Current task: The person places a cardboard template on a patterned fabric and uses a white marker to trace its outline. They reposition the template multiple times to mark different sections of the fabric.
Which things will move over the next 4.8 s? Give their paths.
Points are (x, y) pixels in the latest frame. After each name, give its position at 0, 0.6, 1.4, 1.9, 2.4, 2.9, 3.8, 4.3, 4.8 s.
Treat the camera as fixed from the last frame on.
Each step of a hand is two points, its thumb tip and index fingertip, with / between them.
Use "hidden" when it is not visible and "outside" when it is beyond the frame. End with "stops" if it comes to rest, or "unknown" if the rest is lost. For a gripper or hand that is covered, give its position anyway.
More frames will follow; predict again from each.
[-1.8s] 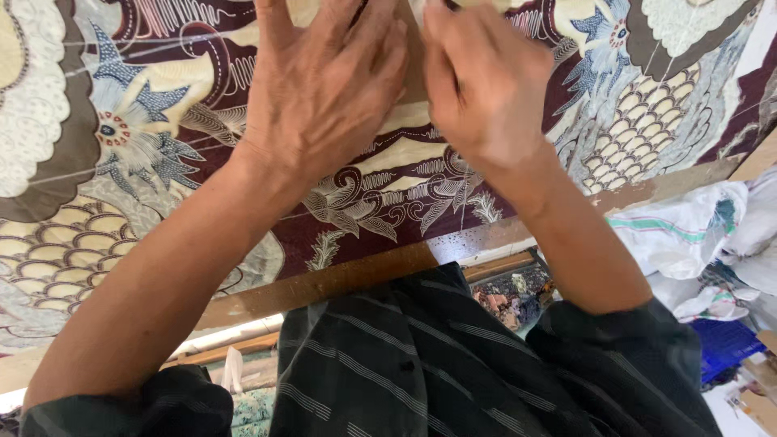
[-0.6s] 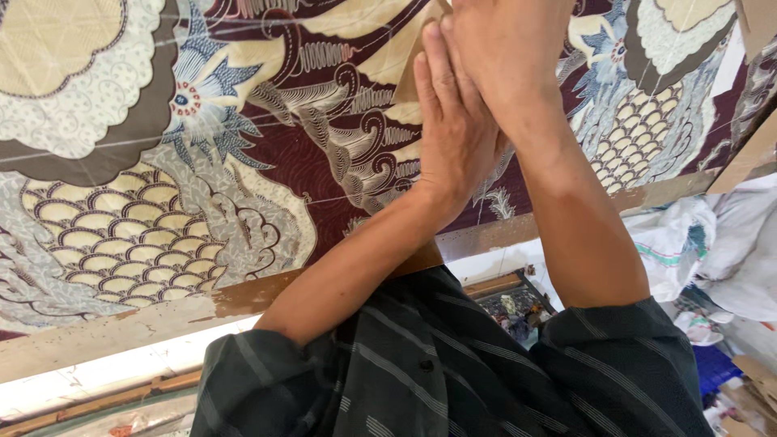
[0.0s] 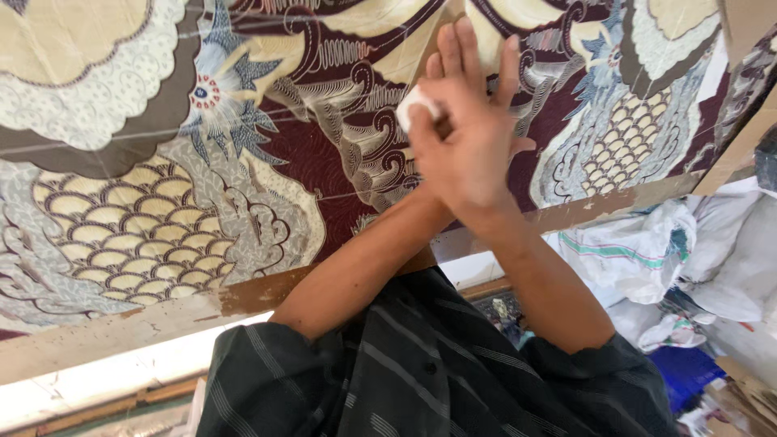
pointed brown cardboard template: (437, 44) (480, 169) (354, 45) (205, 58) (212, 73) (213, 71) (214, 62) (216, 53) (195, 59)
white tailor's chalk: (415, 109) (539, 198) (448, 61) (291, 53) (332, 65) (320, 77) (320, 74) outside outside
left hand: (497, 121)/(490, 63) (458, 180)/(452, 164) (183, 186)/(152, 153) (83, 117)/(99, 71) (156, 90)/(147, 48) (150, 86)/(156, 36) (163, 81)/(159, 16) (175, 85)/(174, 17) (175, 77)/(169, 12)
right hand: (440, 87)/(437, 82) (510, 186)/(517, 175) (401, 54)/(396, 49) (254, 60)/(262, 49) (273, 64)/(298, 54) (276, 89)/(297, 69) (277, 69)/(300, 57) outside outside

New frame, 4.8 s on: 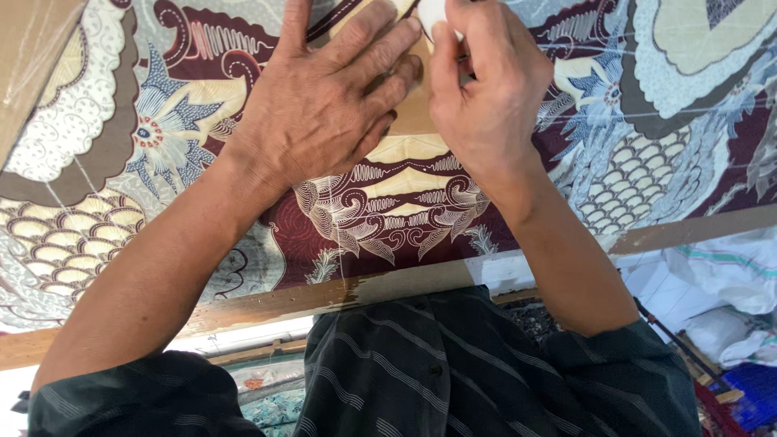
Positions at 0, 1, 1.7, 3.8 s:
pointed brown cardboard template: (408, 100) (412, 47) (395, 98) (598, 112)
white tailor's chalk: (433, 17) (462, 46) (392, 64) hidden
left hand: (386, 113)/(400, 63) (424, 108)/(407, 77) (462, 138)/(485, 91) (530, 139)/(536, 105)
right hand: (439, 11)/(447, 7) (487, 20)/(490, 33) (406, 34)/(418, 59) (605, 192)/(602, 172)

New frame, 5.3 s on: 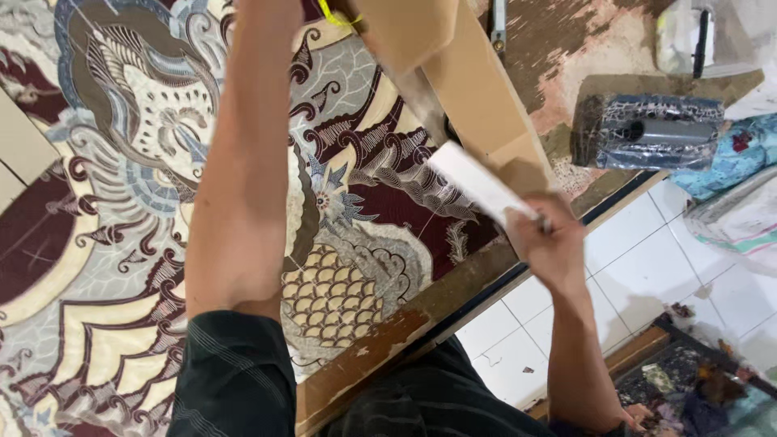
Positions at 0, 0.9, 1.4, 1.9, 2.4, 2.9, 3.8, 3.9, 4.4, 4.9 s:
white tailor's chalk: (543, 223) (229, 286) (170, 328) (117, 365) (35, 147) (10, 112) outside hidden hidden hidden
white paper strip: (482, 186) (386, 33) (265, 195) stops
large pale grey pattern board: (18, 152) (18, 152) (18, 152) (18, 152) outside outside outside outside outside outside
right hand: (506, 220)/(507, 212) (415, 87)/(425, 75) (287, 237)/(287, 226) (98, 354)/(95, 343) (22, 152)/(28, 138) (13, 125)/(35, 100) outside outside (34, 178)/(17, 157) (46, 190)/(20, 169)

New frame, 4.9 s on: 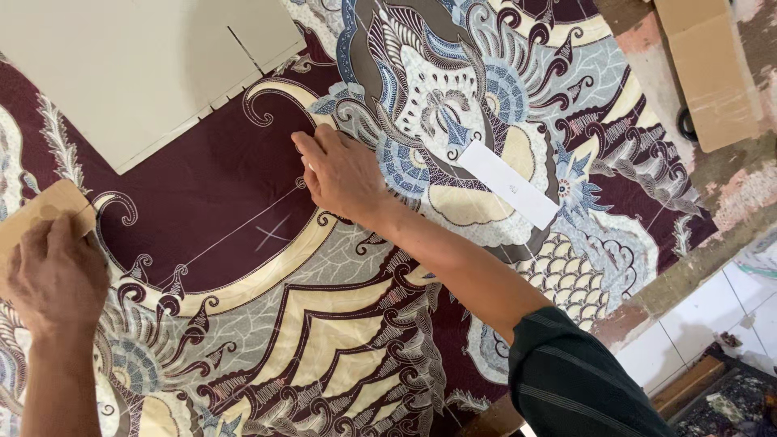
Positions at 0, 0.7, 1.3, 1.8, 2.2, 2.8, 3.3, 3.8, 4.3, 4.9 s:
white tailor's chalk: hidden hidden hidden (317, 167) (315, 167) (311, 143) (308, 119) (91, 198) outside outside
small rectangular brown cardboard template: (34, 228) (13, 244) outside (35, 253) (110, 309) (122, 305) stops
left hand: (80, 238)/(70, 232) (63, 253)/(63, 232) (57, 250)/(49, 233) (81, 274)/(54, 249) (73, 282)/(46, 262) (55, 256)/(30, 231) (56, 251)/(30, 229) (51, 251)/(1, 230) (58, 263)/(13, 247) (56, 262)/(17, 249)
right hand: (308, 162)/(300, 136) (304, 163)/(292, 138) (297, 162)/(283, 138) (311, 160)/(298, 146) (307, 162)/(294, 144) (299, 165)/(286, 139) (287, 124)/(286, 111) (83, 210)/(62, 187) outside outside

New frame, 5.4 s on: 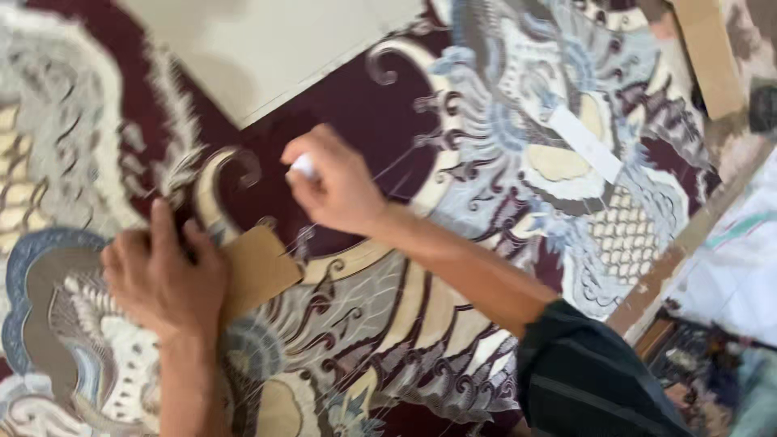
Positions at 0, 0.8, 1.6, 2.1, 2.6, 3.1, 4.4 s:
white tailor's chalk: (302, 168) (307, 166) (305, 164) (303, 165) (304, 166) (316, 156) (137, 185)
small rectangular brown cardboard template: (245, 273) (234, 280) (227, 281) (233, 278) (233, 278) (240, 270) (227, 280)
left hand: (185, 227)/(165, 203) (248, 312)/(196, 279) (244, 313)/(192, 282) (249, 310)/(195, 283) (250, 311)/(197, 284) (253, 313)/(199, 278) (112, 285)/(61, 261)
right hand: (296, 169)/(293, 157) (305, 172)/(304, 160) (302, 171)/(301, 158) (301, 174)/(297, 157) (302, 175)/(296, 157) (313, 160)/(298, 149) (138, 187)/(118, 172)

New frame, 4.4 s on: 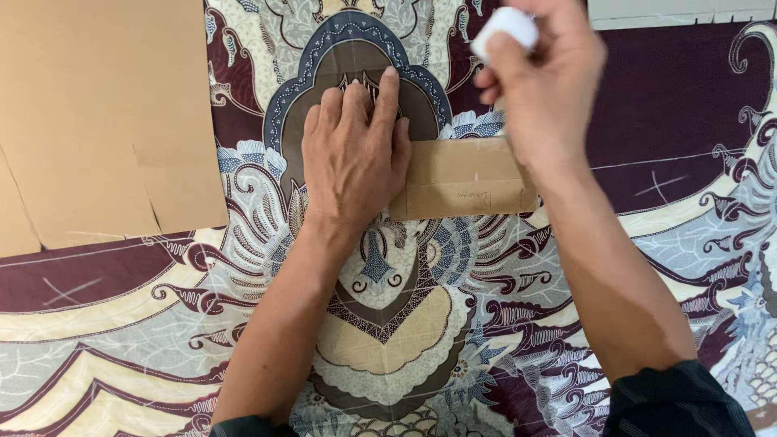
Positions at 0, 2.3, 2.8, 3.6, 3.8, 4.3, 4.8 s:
white tailor's chalk: (505, 34) (665, 135) (652, 123) (417, 36) (568, 85) (592, 186) hidden
small rectangular brown cardboard template: (461, 178) (461, 178) (461, 178) (461, 178) (475, 180) (478, 170) (458, 166)
right hand: (501, 37)/(507, 8) (649, 145)/(685, 120) (641, 114)/(664, 92) (423, 25)/outside (557, 83)/(553, 75) (570, 164)/(585, 145) (634, 220)/(638, 204)

